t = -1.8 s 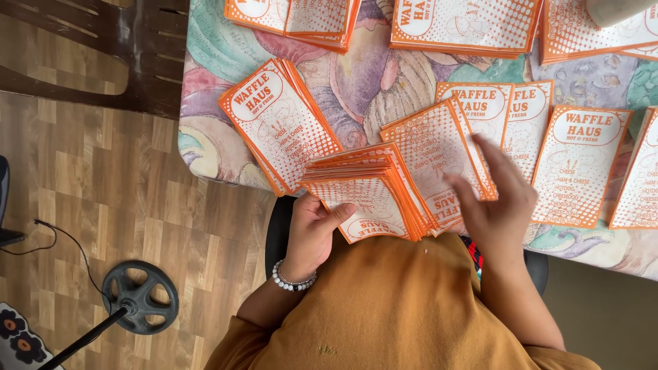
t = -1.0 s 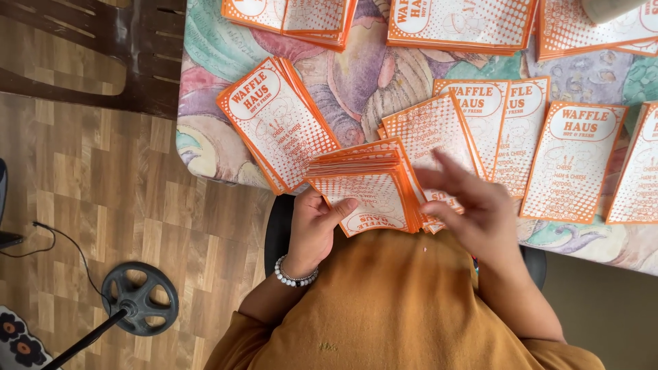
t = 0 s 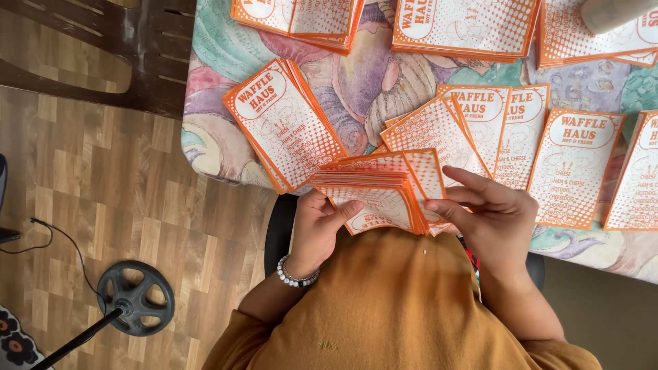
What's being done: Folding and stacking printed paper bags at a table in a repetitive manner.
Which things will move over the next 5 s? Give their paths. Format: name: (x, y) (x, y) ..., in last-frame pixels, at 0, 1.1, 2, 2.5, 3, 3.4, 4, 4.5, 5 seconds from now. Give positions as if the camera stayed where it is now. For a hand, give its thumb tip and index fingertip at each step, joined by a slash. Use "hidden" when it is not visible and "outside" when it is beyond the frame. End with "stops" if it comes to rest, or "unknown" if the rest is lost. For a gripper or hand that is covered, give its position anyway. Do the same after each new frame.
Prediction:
right hand: (427, 208)/(450, 170) (432, 206)/(441, 158) (471, 152)/(531, 119) (444, 198)/(468, 165) (431, 201)/(449, 163) (462, 157)/(500, 124) (465, 179)/(501, 146) (415, 203)/(431, 168) (470, 159)/(517, 123)

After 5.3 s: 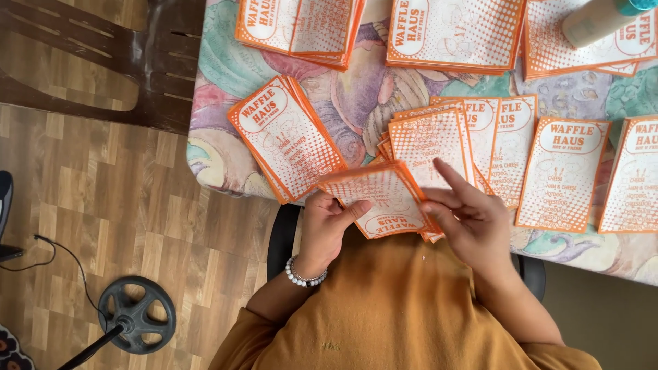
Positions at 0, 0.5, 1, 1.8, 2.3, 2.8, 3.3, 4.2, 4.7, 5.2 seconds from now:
stack of orange and white paper bags: (377, 199) (378, 205) (377, 202) (379, 202) (379, 208) (377, 205) (375, 202) (370, 203) (375, 195) (446, 171)
Waffle Haus paper bag: hidden hidden hidden hidden hidden hidden hidden hidden (434, 172) outside
left hand: (362, 206)/(356, 193) (366, 202)/(360, 194) (369, 204)/(360, 200) (364, 206)/(356, 195) (366, 203)/(359, 197) (368, 203)/(363, 197) (366, 201)/(360, 196) (370, 198)/(358, 193) (369, 200)/(359, 194) (394, 174)/(377, 143)
right hand: (419, 208)/(436, 165) (465, 167)/(505, 135) (428, 202)/(447, 169) (419, 204)/(431, 169) (467, 165)/(496, 134) (429, 198)/(443, 164) (427, 201)/(461, 148) (418, 196)/(443, 155) (451, 195)/(477, 151) outside

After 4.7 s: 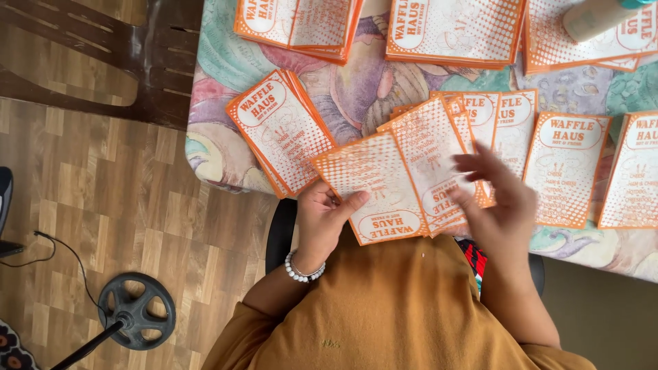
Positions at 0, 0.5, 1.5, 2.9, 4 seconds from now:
stack of orange and white paper bags: (372, 188) (443, 164) (432, 156) (494, 149) (474, 190)
Waffle Haus paper bag: (430, 162) outside outside stops
left hand: (366, 193)/(356, 187) (391, 166)/(374, 135) (404, 197)/(367, 139) (460, 200)/(444, 103) (447, 176)/(441, 155)
right hand: (449, 187)/(475, 142) outside (428, 148)/(494, 117) (491, 157)/(519, 141) (482, 183)/(503, 157)

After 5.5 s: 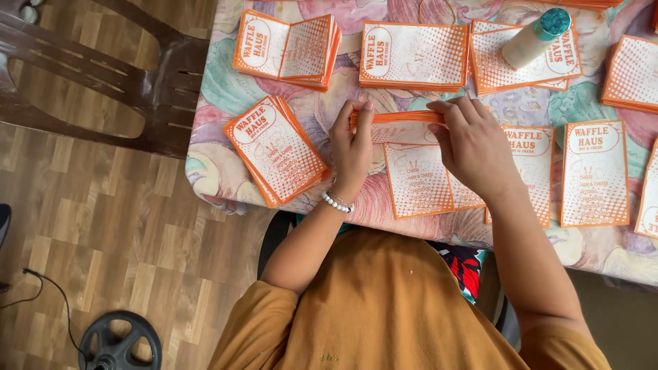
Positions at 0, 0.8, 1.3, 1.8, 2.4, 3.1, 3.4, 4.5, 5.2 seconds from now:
stack of orange and white paper bags: (401, 125) (449, 93) (447, 47) (450, 40) (416, 44) (428, 29) (414, 44) (411, 48) (420, 50)
left hand: (368, 107)/(372, 121) (400, 93)/(455, 78) (406, 92)/(467, 24) (388, 81)/outside (374, 83)/outside (387, 70)/(410, 20) (382, 91)/(422, 8) (386, 3)/(362, 1) (400, 97)/outside
right hand: (433, 120)/(435, 109) (530, 34)/(497, 35) outside/(502, 7) (480, 68)/outside (430, 93)/(405, 1) unknown

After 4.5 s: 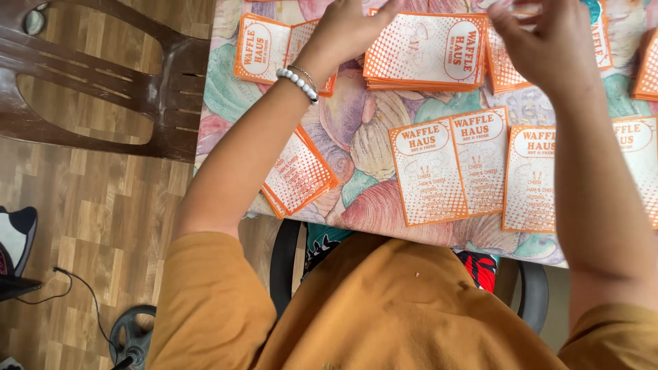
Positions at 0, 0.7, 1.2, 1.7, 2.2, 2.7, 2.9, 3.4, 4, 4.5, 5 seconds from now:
left hand: (396, 2)/outside (413, 100)/outside (379, 96)/outside (376, 97)/outside (440, 58)/outside (429, 51)/(424, 7) (423, 50)/(424, 6) (424, 104)/outside (385, 99)/outside (385, 96)/outside (373, 94)/outside
right hand: (482, 23)/outside (447, 111)/outside (447, 100)/outside (428, 44)/outside (419, 44)/(429, 1) (432, 31)/outside (431, 31)/outside (457, 10)/outside (449, 103)/outside (448, 107)/outside (447, 104)/outside

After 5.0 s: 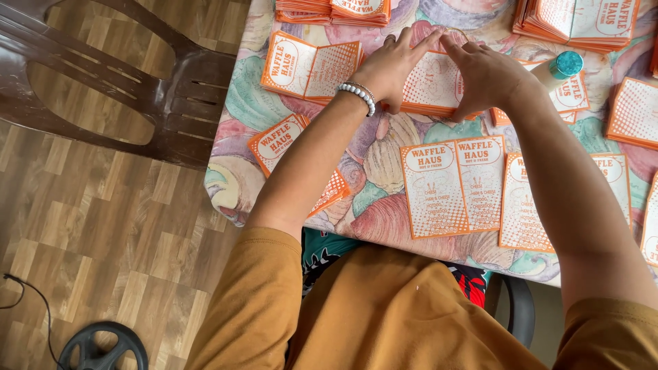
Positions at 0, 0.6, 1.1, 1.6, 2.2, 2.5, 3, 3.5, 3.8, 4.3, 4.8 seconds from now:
stack of orange and white paper bags: (285, 152) (285, 152) (319, 154) (348, 135) (320, 148) (390, 127) (432, 179) (433, 189) (411, 208) (370, 222) (372, 238)
Waffle Haus paper bag: hidden hidden hidden hidden hidden hidden hidden hidden hidden (473, 184) (412, 198)
left hand: (386, 114)/(440, 30) (246, 175)/(219, 149) (285, 193)/(269, 170) (272, 196)/(266, 178) (298, 182)/(270, 153) (289, 187)/(266, 155) (429, 210)/(413, 181) (426, 205)/(414, 196) (415, 226)/(408, 200) (365, 234)/(363, 218) (368, 247)/(361, 233)
right hand: (454, 128)/(443, 33) (369, 132)/(376, 105) (324, 165)/(336, 145) (360, 148)/(356, 129) (332, 155)/(333, 140) (397, 153)/(399, 131) (427, 203)/(445, 175) (431, 208)/(447, 178) (444, 231)/(436, 220) (481, 204)/(487, 219) (408, 254)/(415, 240)

